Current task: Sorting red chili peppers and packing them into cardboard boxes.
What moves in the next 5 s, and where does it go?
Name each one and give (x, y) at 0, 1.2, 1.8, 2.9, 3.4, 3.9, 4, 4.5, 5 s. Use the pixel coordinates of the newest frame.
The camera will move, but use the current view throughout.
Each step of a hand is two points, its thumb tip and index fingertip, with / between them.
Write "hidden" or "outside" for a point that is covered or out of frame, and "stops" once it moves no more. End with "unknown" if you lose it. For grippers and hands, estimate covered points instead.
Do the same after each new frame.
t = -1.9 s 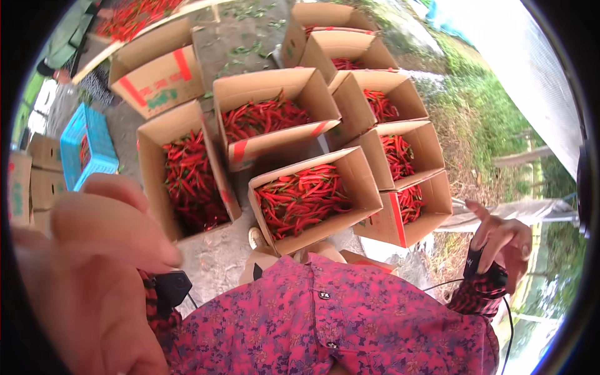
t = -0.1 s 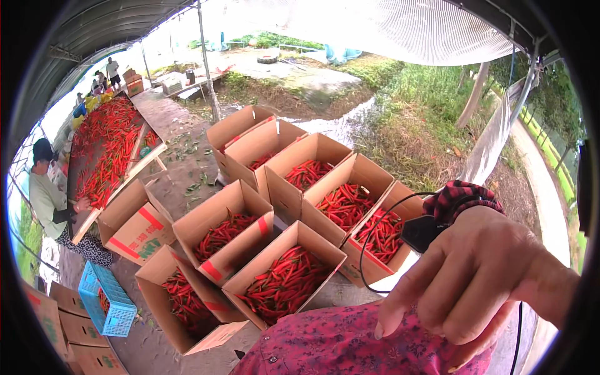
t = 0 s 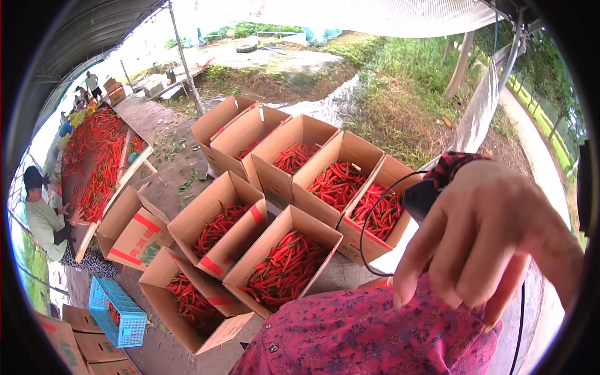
right hand: (490, 288)/(533, 280) (339, 287)/(338, 281) (360, 337)/(359, 337) (340, 369)/(340, 368) (340, 371)/(340, 373) (333, 367)/(337, 361) (310, 370)/(314, 364) (212, 354)/(215, 354) (228, 348)/(230, 347)

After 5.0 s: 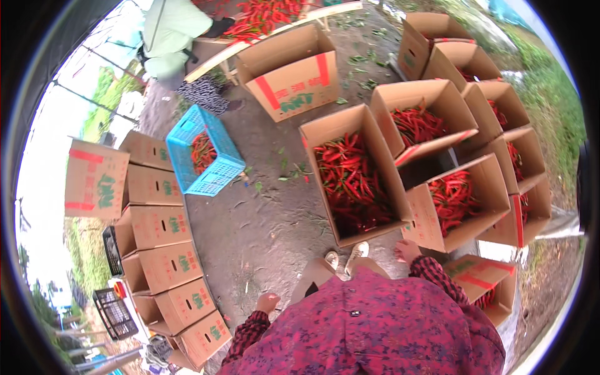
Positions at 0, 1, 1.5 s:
left hand: (277, 296)/(275, 298) (330, 167)/(333, 163) (338, 184)/(353, 191)
right hand: (394, 243)/(393, 242) (375, 227)/(391, 221) (379, 220)/(387, 222)

